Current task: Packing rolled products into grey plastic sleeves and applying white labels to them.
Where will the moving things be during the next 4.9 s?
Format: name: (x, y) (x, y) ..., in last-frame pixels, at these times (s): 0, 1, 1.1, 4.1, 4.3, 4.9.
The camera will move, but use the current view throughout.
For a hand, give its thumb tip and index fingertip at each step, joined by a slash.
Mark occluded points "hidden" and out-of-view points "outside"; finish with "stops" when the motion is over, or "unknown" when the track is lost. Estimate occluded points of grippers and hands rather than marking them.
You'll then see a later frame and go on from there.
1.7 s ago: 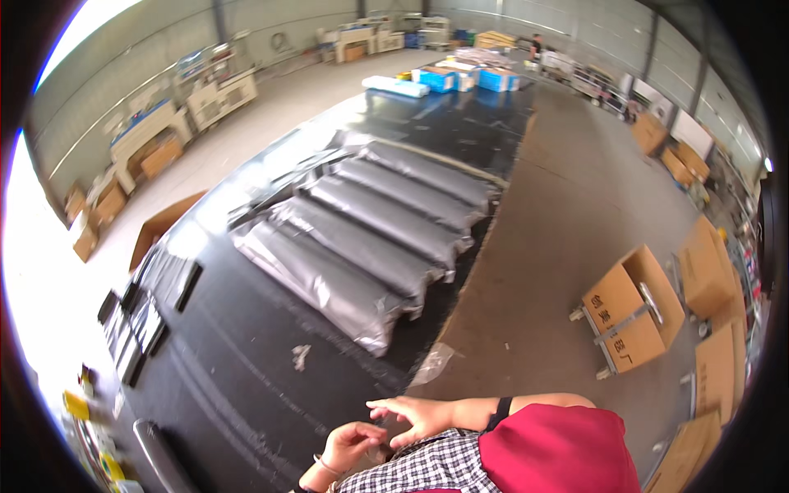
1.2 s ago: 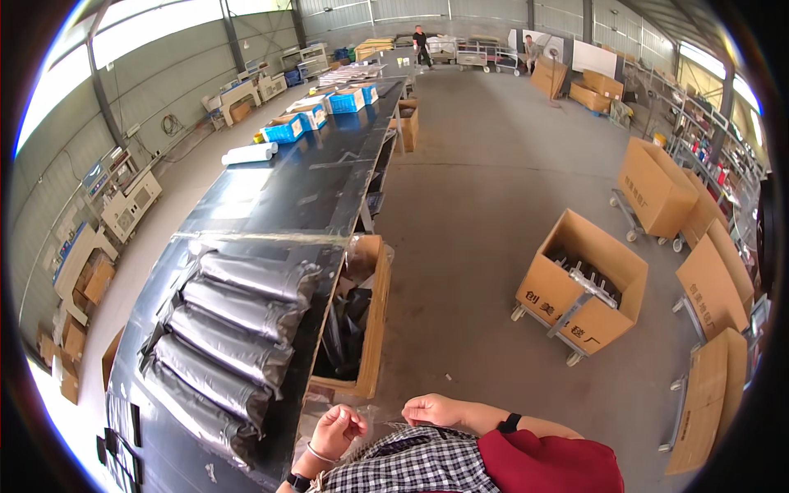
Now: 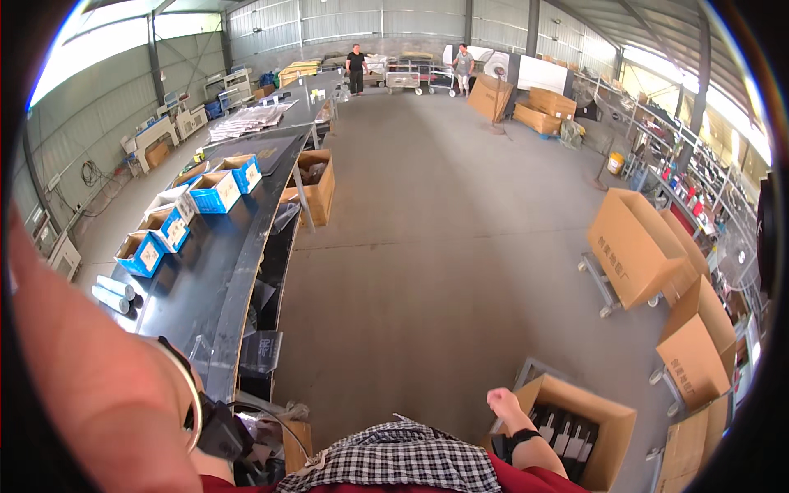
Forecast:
right hand: (475, 396)/(475, 398) (465, 241)/(461, 244) (457, 222)/(453, 224) (365, 138)/(366, 140) stops

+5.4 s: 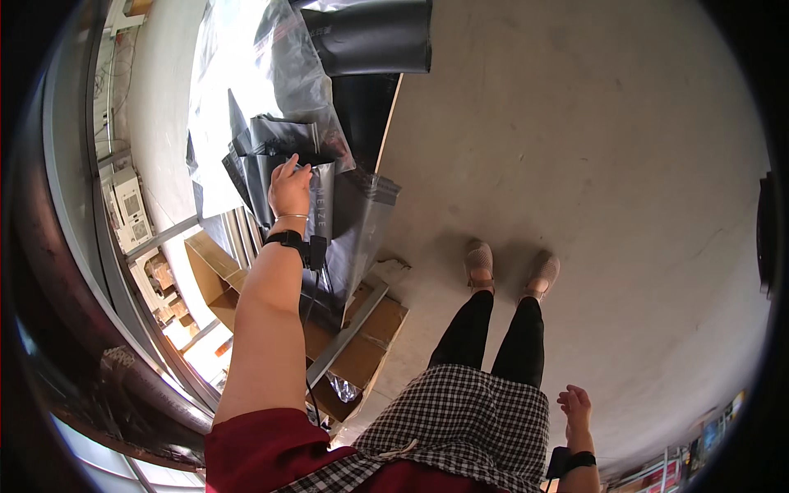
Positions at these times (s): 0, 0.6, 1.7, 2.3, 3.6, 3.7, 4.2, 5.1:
grey plastic sleeve: (316, 197) (309, 203) (458, 327) outside outside outside (322, 485) (325, 477)
left hand: (309, 175)/(310, 167) (288, 202)/(284, 202) outside outside outside outside outside outside
right hand: (572, 391)/(568, 387) (575, 387)/(572, 383) (530, 408)/(508, 389) (389, 484)/(354, 475) (279, 480)/(280, 481) (282, 483)/(283, 484) (272, 478)/(272, 477) (278, 471)/(278, 469)

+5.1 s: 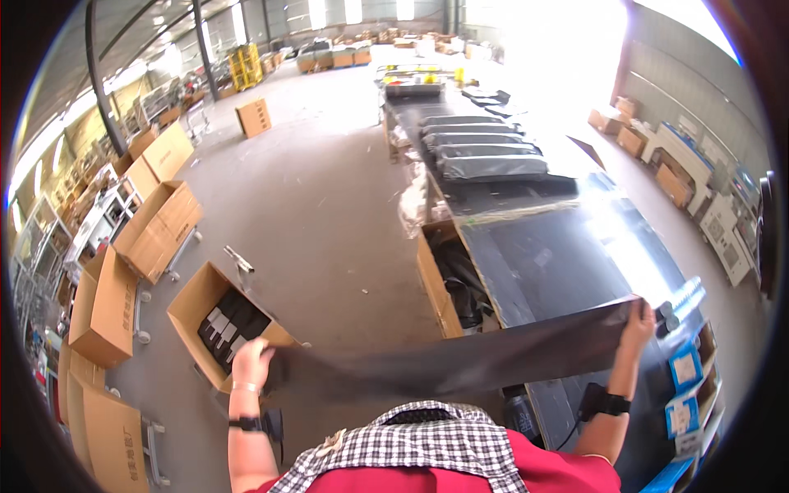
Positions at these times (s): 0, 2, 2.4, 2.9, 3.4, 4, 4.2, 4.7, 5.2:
grey plastic sleeve: (456, 366) (458, 100) (461, 138) (478, 136) (478, 136) (464, 135) (464, 135) (469, 137) (461, 128)
rolled mat in clear film: (413, 90) (413, 90) (413, 90) (417, 95) (418, 91) (388, 113) (386, 116) stops
left hand: (272, 351)/(266, 347) (402, 109)/(400, 112) (411, 106)/(414, 106) (404, 95)/(407, 98) (397, 101)/(406, 100) (407, 119)/(416, 117) (405, 120)/(412, 118) (414, 119)/(415, 121) (410, 106)/(411, 104)
right hand: (638, 299)/(634, 298) (472, 64)/(483, 59) (446, 120)/(456, 119) (407, 98)/(417, 105) (400, 89)/(410, 100) (365, 108)/(370, 121) (361, 110)/(365, 123) stops

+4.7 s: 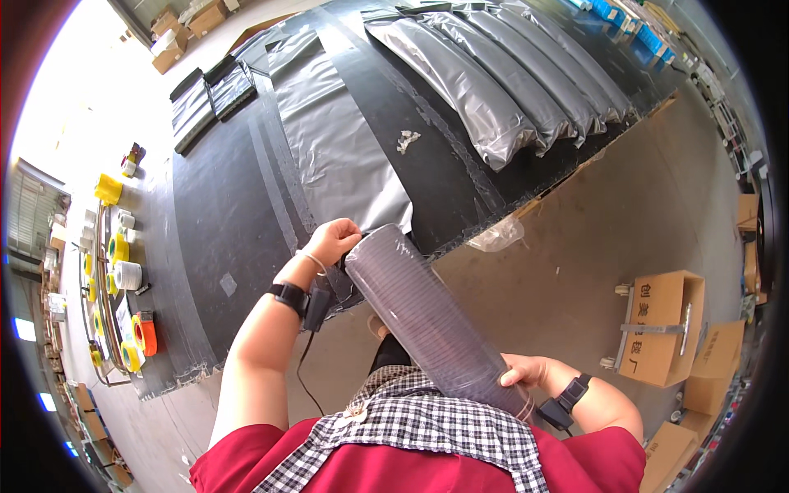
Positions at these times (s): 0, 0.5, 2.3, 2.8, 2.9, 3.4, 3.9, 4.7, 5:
grey plastic sleeve: (332, 133) (331, 136) (347, 204) (342, 206) (339, 202) (346, 207) (343, 209) (345, 221) (346, 222)
left hand: (361, 236)/(358, 237) (354, 240)/(352, 235) (383, 366)/(387, 354) (373, 356)/(373, 364) (370, 354)/(367, 363) (363, 357)/(360, 365) (362, 364)/(365, 362) (362, 378)/(363, 361) (337, 347)/(339, 316)
right hand: (502, 384)/(467, 361) (502, 375)/(464, 370) (446, 355)/(452, 345) (409, 308)/(408, 280) (408, 285)/(396, 261) (450, 323)/(445, 315) (371, 364)/(364, 349) (578, 328)/(577, 320) (544, 316)/(548, 298)

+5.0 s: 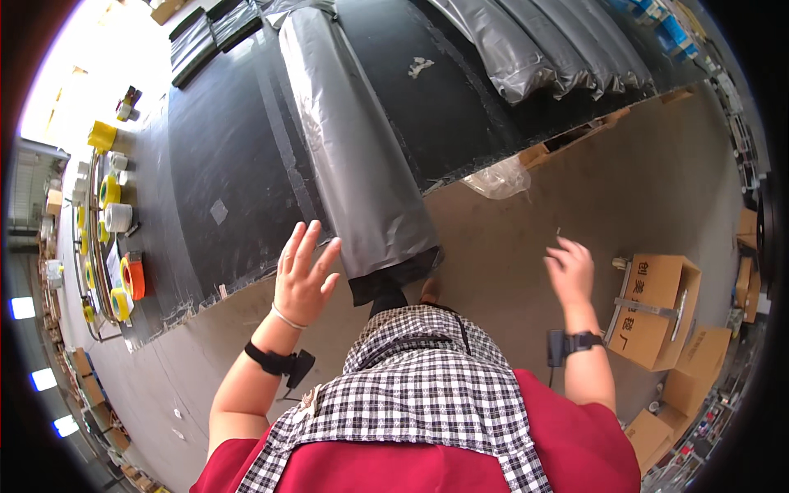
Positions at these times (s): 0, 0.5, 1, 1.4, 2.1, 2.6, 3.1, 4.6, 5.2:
grey plastic sleeve: (349, 138) (337, 116) (331, 100) (329, 107) (332, 82) (409, 41) (426, 30) outside outside
left hand: (331, 277)/(335, 239) (351, 263)/(370, 246) (314, 208)/(322, 218) (319, 209)/(328, 214) (373, 175)/(314, 149) (460, 101)/(400, 83) (473, 101)/(409, 75) (576, 93)/(573, 57) (640, 79)/(635, 57)
right hand: (550, 265)/(555, 246) (427, 241)/(401, 244) (412, 168)/(416, 187) (392, 178)/(403, 193) (453, 98)/(472, 59) (509, 101)/(530, 56) (536, 49)/(552, 18) (555, 333)/(556, 341) (642, 245)/(641, 245)

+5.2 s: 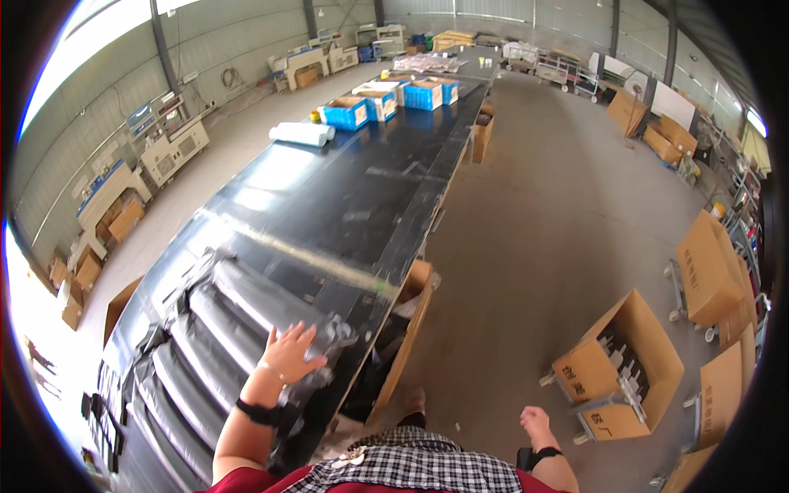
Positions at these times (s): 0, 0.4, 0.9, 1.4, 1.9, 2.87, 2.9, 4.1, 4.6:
curled strip of white labels: hidden hidden hidden hidden (402, 77) (394, 89) (393, 86) (476, 90) (470, 88)
left hand: (322, 363)/(307, 326) (428, 237)/(432, 212) (428, 202)/(412, 190) (432, 157)/(413, 151) (456, 129)/(443, 125) (455, 126)/(445, 123) (456, 126)/(445, 123) (475, 91)/(472, 96) (471, 93)/(469, 97)
right hand: (521, 415)/(519, 418) (538, 380)/(536, 382) (578, 273)/(580, 274) (523, 165)/(524, 167) (491, 102)/(489, 103) (392, 87)/(390, 88) (392, 83)/(390, 84) (472, 90)/(467, 95) (461, 84)/(459, 87)

